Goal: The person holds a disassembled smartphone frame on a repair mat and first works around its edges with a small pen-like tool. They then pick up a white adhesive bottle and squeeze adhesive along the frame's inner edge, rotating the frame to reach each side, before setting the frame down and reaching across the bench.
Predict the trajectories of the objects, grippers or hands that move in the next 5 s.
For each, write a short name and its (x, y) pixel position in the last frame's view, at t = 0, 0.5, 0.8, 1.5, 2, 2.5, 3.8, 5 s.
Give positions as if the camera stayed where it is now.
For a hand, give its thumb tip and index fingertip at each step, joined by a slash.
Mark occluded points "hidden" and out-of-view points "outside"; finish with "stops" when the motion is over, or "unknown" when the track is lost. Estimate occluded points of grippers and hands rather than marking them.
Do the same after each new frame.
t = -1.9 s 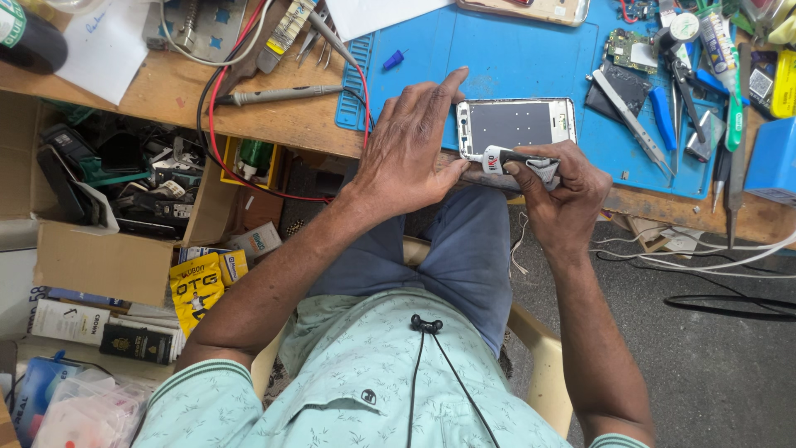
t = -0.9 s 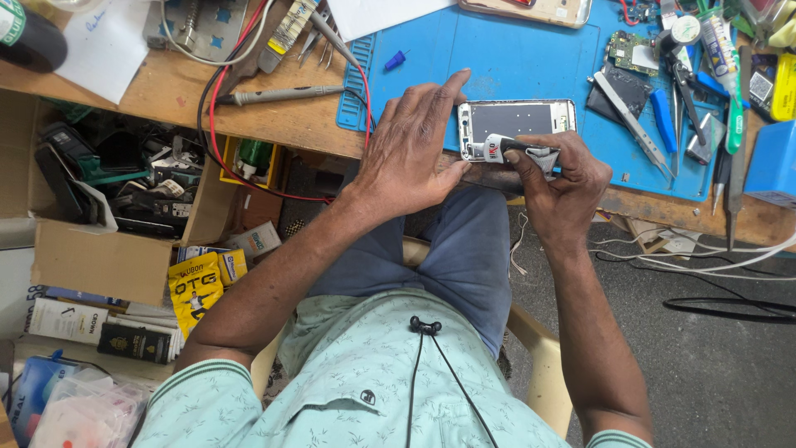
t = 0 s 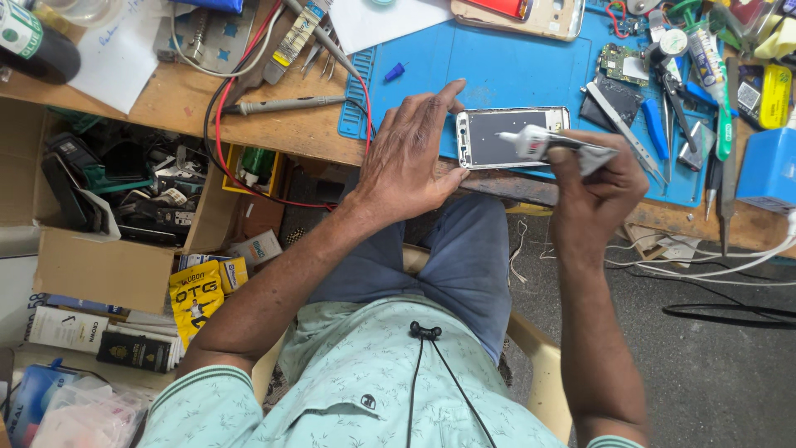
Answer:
white adhesive tube: (557, 147) (539, 145) (529, 144) (510, 133) (512, 135) (512, 137) (508, 138) (505, 147)
right hand: (560, 148)/(572, 140) outside (527, 148)/(542, 136) (500, 132)/(515, 119) (501, 135)/(514, 122) (501, 139)/(516, 126) (498, 138)/(513, 126) (494, 148)/(509, 134)

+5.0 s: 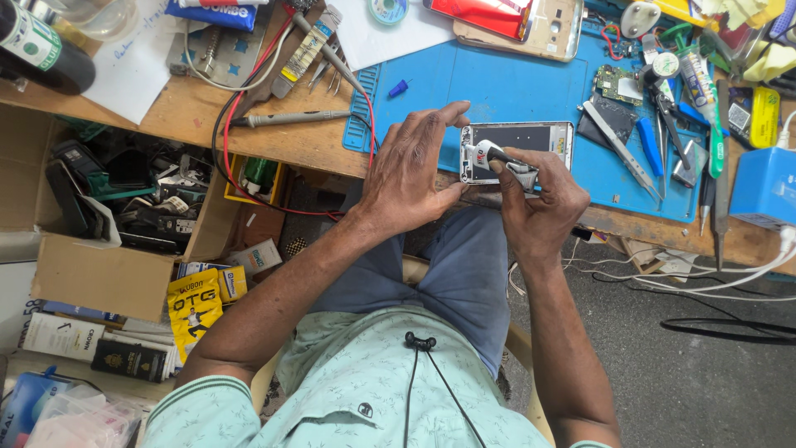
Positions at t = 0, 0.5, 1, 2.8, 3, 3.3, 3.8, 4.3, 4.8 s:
white adhesive tube: (505, 162) (505, 165) (505, 169) (765, 140) outside (616, 153) (592, 149) (589, 149) (589, 156)
left hand: (462, 189)/(464, 102) (464, 189)/(464, 102) (462, 189)/(463, 103) (336, 81)/outside (305, 118)/(112, 8) (453, 206)/(441, 83) (451, 195)/(450, 92) stops
right hand: (494, 162)/(508, 150) (492, 165)/(508, 153) (493, 170)/(507, 157) (785, 179)/(772, 161) outside (608, 149)/(619, 147) (581, 145)/(599, 139) (579, 144)/(595, 138) (579, 152)/(595, 146)

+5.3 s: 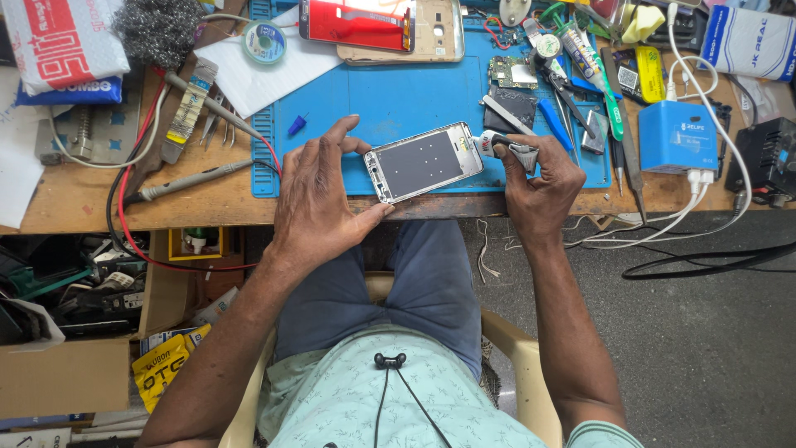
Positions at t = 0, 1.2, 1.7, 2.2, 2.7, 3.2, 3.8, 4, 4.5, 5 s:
white adhesive tube: (507, 147) (512, 159) (512, 163) (514, 170) (517, 175) (518, 179) (522, 169) (516, 166) (518, 171) (491, 246)
left hand: (385, 211)/(351, 118) (386, 209)/(352, 119) (386, 209)/(352, 119) (385, 207)/(352, 118) (385, 208)/(353, 118) (386, 207)/(354, 118) (386, 208)/(358, 125) (385, 207)/(357, 125) (384, 206)/(355, 124) (446, 280)/(447, 208)
right hand: (496, 145)/(509, 136) (501, 157)/(516, 148) (501, 163)/(515, 155) (503, 169)/(517, 161) (506, 175)/(519, 167) (506, 178)/(518, 170) (510, 165)/(521, 156) (503, 160)/(516, 153) (509, 168)/(520, 160) (514, 247)/(497, 234)

